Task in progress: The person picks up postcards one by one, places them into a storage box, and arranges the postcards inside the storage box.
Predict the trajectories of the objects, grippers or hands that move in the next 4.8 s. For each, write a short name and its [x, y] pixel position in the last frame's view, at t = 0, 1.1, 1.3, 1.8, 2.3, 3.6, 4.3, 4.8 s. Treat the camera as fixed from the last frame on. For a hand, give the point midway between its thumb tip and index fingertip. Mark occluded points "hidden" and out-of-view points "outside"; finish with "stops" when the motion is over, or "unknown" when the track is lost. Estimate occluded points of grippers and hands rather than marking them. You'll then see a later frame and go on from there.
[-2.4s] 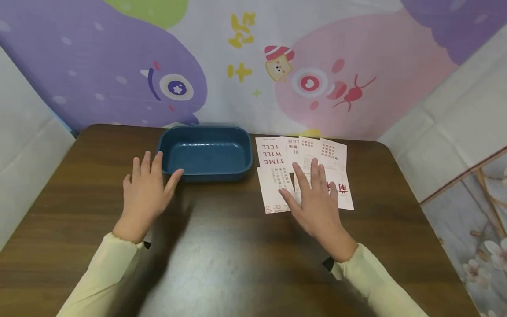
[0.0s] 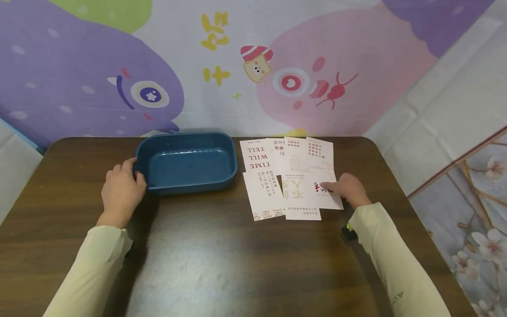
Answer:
postcard with large red characters: [326, 189] [338, 177] [345, 174] [335, 169] [309, 168] [258, 158] [237, 156] [220, 156]
right hand: [324, 187] [349, 171] [356, 166] [341, 154] [306, 149] [253, 142] [234, 140] [218, 140]

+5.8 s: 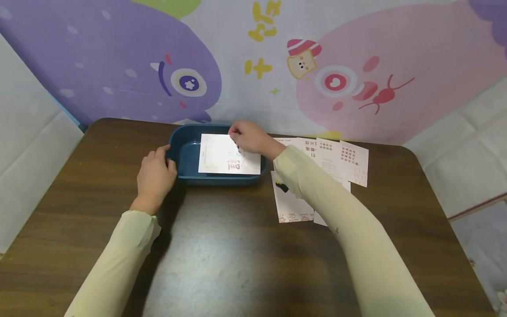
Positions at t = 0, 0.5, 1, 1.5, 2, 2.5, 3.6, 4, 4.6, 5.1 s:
postcard with large red characters: [230, 154] [225, 156] [224, 162] [222, 165] stops
right hand: [229, 136] [224, 139] [221, 147] [221, 153] [221, 157] [222, 155] [259, 140] [277, 142] [300, 149] [315, 161]

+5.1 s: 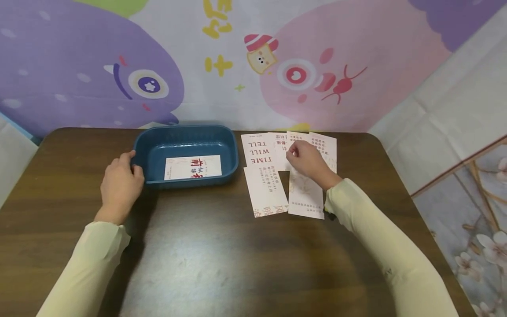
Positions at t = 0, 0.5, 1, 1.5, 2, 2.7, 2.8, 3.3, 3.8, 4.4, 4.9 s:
postcard with large gold characters: [306, 195] [306, 195] [306, 195] [306, 195] [308, 194] [309, 194] [310, 194] [312, 193] [317, 192] [321, 185] [305, 175]
right hand: [286, 154] [298, 165] [312, 174] [317, 183] [309, 183] [309, 183] [310, 182] [312, 178] [318, 174] [312, 163] [286, 154]

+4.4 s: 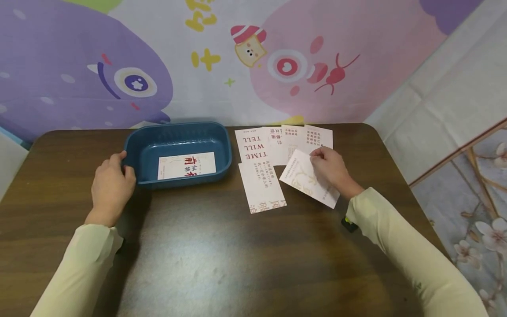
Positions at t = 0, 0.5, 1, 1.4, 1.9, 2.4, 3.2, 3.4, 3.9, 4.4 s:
postcard with large gold characters: [312, 179] [294, 169] [273, 160] [258, 157] [238, 153] [216, 148] [194, 151] [190, 152] [188, 160] [187, 163]
right hand: [307, 157] [280, 149] [257, 141] [241, 138] [221, 133] [199, 130] [177, 134] [174, 135] [174, 145] [174, 150]

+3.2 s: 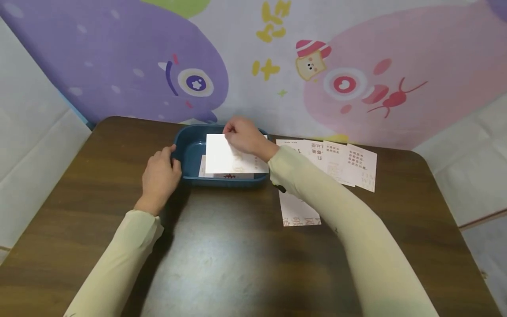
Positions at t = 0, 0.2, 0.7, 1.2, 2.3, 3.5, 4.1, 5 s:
postcard with large gold characters: [237, 154] [233, 154] [229, 162] [227, 164] stops
right hand: [224, 136] [221, 136] [218, 146] [217, 150] [222, 157] [221, 157] [239, 148] [302, 163]

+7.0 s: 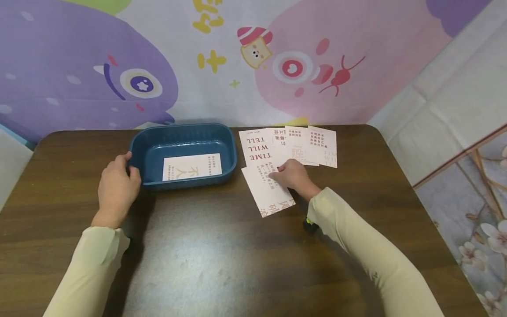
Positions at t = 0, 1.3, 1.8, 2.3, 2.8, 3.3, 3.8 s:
postcard with lines of small red text: [268, 188] [286, 167] [272, 164] [267, 162] [262, 161] [255, 158] [248, 157]
right hand: [271, 176] [272, 149] [257, 146] [253, 143] [248, 143] [241, 141] [235, 140]

